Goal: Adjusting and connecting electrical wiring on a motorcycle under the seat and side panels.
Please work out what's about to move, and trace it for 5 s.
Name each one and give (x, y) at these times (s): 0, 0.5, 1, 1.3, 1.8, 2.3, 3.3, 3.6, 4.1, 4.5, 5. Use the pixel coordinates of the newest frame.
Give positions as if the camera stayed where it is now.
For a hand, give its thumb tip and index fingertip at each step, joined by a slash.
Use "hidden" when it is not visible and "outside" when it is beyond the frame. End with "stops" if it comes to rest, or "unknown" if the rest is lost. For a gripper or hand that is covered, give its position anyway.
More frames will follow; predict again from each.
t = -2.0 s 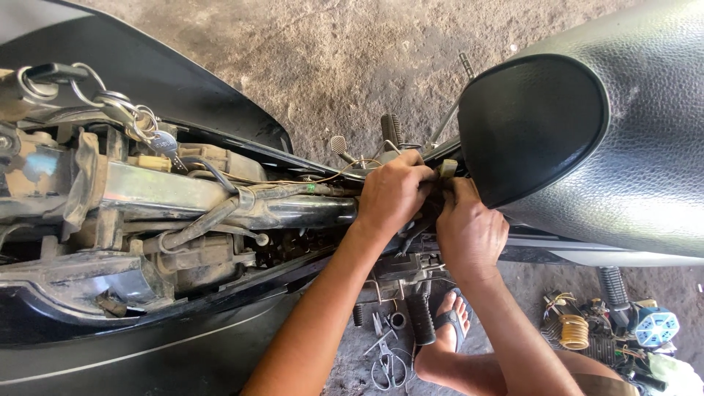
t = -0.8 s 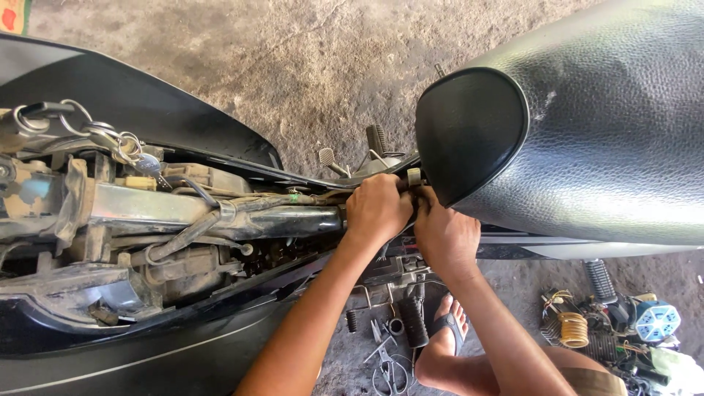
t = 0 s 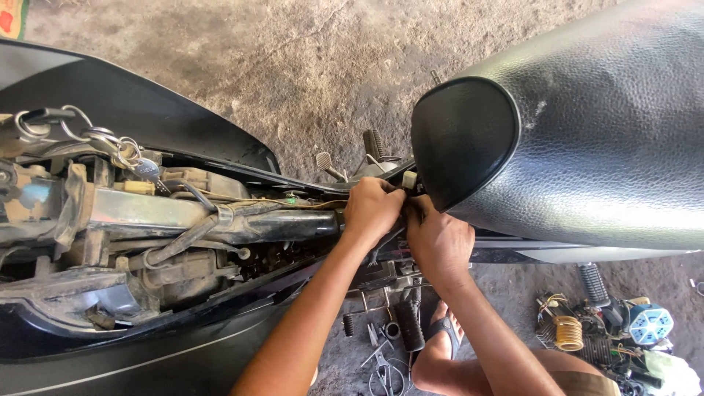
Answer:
right hand: (411, 207)/(416, 206) (411, 204)/(415, 197) (410, 200)/(418, 193) (411, 201)/(416, 198) (410, 200)/(415, 195) (411, 197)/(419, 198) (412, 194)/(420, 191) (414, 194)/(420, 192) stops

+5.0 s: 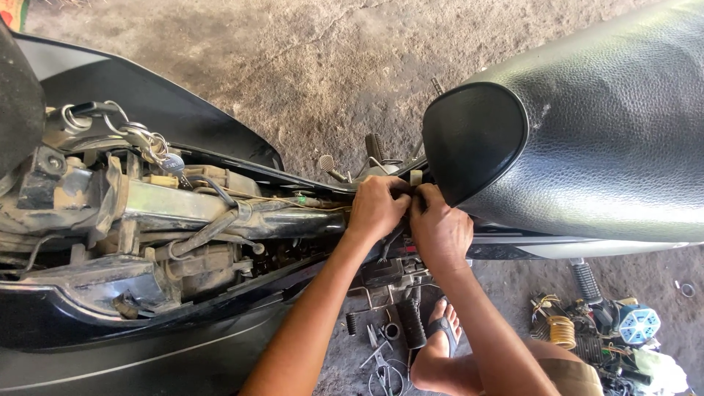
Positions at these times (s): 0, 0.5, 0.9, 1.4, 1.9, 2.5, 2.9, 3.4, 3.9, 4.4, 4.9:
left hand: (406, 195)/(409, 185) (407, 196)/(410, 186) (405, 197)/(409, 187) (404, 196)/(410, 186) (403, 196)/(408, 186) (402, 199)/(413, 188) (402, 193)/(411, 184) (409, 187)/(406, 184) (404, 193)/(407, 189) (403, 193)/(402, 186) (410, 196)/(390, 198)

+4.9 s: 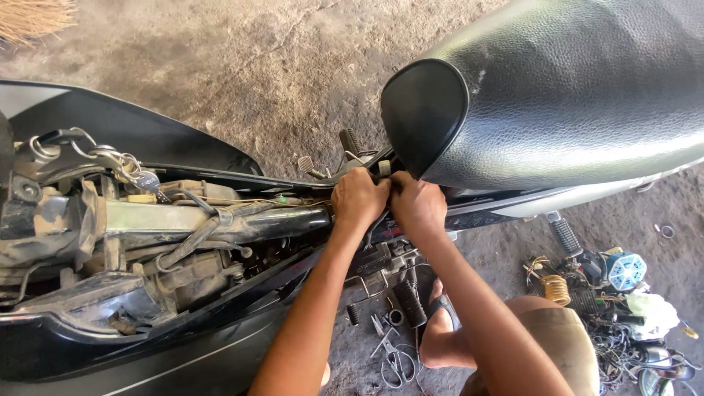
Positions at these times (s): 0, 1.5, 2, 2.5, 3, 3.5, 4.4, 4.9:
wire bundle with white connector: (386, 178) (385, 171) (382, 171) (386, 173) (386, 172) (384, 178) (398, 204) (387, 209)
left hand: (389, 181)/(370, 186) (385, 170)/(380, 167) (383, 168)/(377, 167) (382, 171)/(379, 167) (386, 169)/(377, 178) (384, 177)/(384, 182) (385, 175)/(369, 178) (383, 180)/(374, 183)
right hand: (394, 185)/(394, 179) (396, 189)/(396, 182) (387, 192)/(390, 179) (394, 185)/(395, 180) (397, 177)/(400, 176) (393, 184)/(399, 182) (425, 229)/(417, 212) (435, 240)/(425, 205)

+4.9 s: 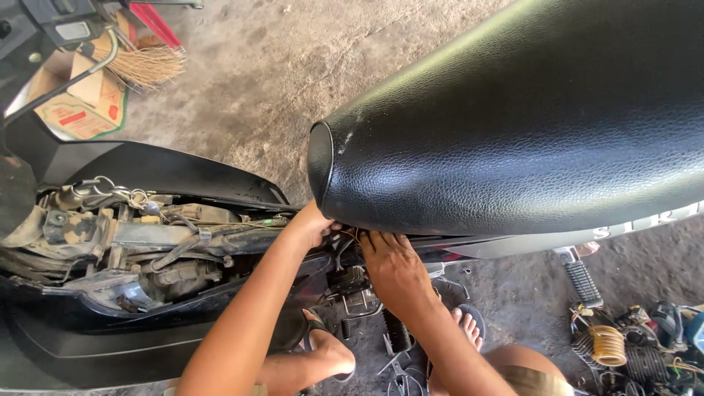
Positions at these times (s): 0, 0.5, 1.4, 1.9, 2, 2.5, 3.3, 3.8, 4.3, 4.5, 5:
wire bundle with white connector: (345, 232) (348, 235) (354, 236) stops
left hand: (355, 206)/(349, 208) (361, 192)/(366, 185) (368, 197)/(366, 177) (368, 206)/(362, 188) (370, 209)/(370, 194) (366, 209)/(360, 197) (365, 204)/(363, 209) (369, 202)/(370, 191) (369, 208)/(371, 195) (367, 197)/(367, 183) (368, 200)/(354, 191)
right hand: (373, 263)/(366, 232) (368, 268)/(366, 234) (369, 275)/(369, 239) (367, 281)/(368, 248) (368, 280)/(370, 252) (371, 281)/(370, 247) (365, 286)/(362, 242) (366, 287)/(366, 253) (368, 286)/(361, 242) (369, 289)/(361, 242) (371, 290)/(366, 254)

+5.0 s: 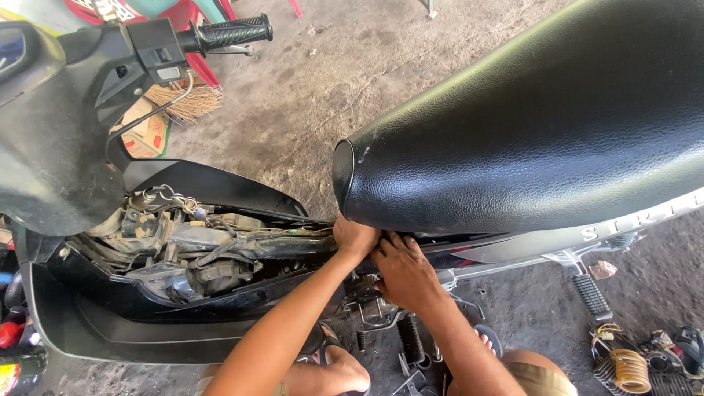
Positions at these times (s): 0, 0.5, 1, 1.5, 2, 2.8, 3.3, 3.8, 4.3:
wire bundle with white connector: (366, 235) (368, 233) (366, 230) (367, 225) (370, 224) (364, 216) stops
left hand: (376, 207)/(364, 200) (367, 228)/(366, 219) (365, 220)/(362, 219) (360, 216)/(360, 213) (363, 216)/(362, 212) (360, 216)/(359, 210) (358, 223)/(364, 212) (358, 215)/(363, 210) (359, 221)/(364, 217)
right hand: (378, 286)/(374, 253) (377, 285)/(370, 240) (379, 254)/(368, 226) (381, 224)/(380, 219) (381, 230)/(379, 218) (372, 227)/(376, 216) (370, 223)/(373, 215) (371, 228)/(370, 213) (370, 228)/(367, 212)

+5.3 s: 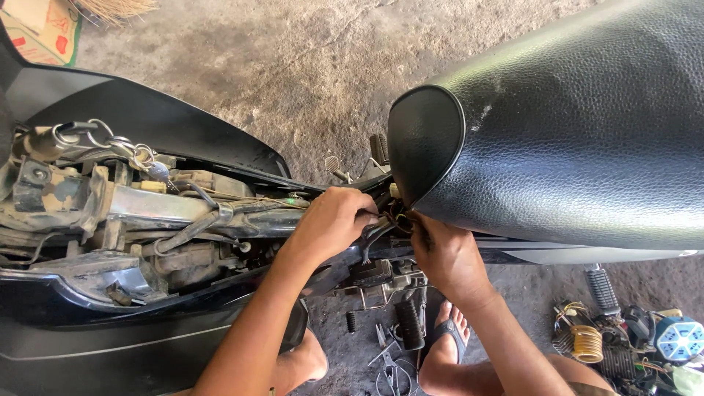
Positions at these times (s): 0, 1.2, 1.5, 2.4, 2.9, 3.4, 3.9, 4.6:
left hand: (373, 219)/(375, 212) (399, 210)/(391, 204) (399, 215)/(392, 206) (386, 210)/(386, 199) (387, 206)/(388, 194) (389, 204)/(389, 194) (386, 204)/(389, 194) (383, 204)/(387, 196)
right hand: (417, 232)/(414, 209) (383, 271)/(386, 241) (389, 261)/(391, 240) (405, 208)/(410, 195) (396, 204)/(404, 194) (399, 202)/(399, 187) (408, 210)/(412, 208) (408, 202)/(418, 196)

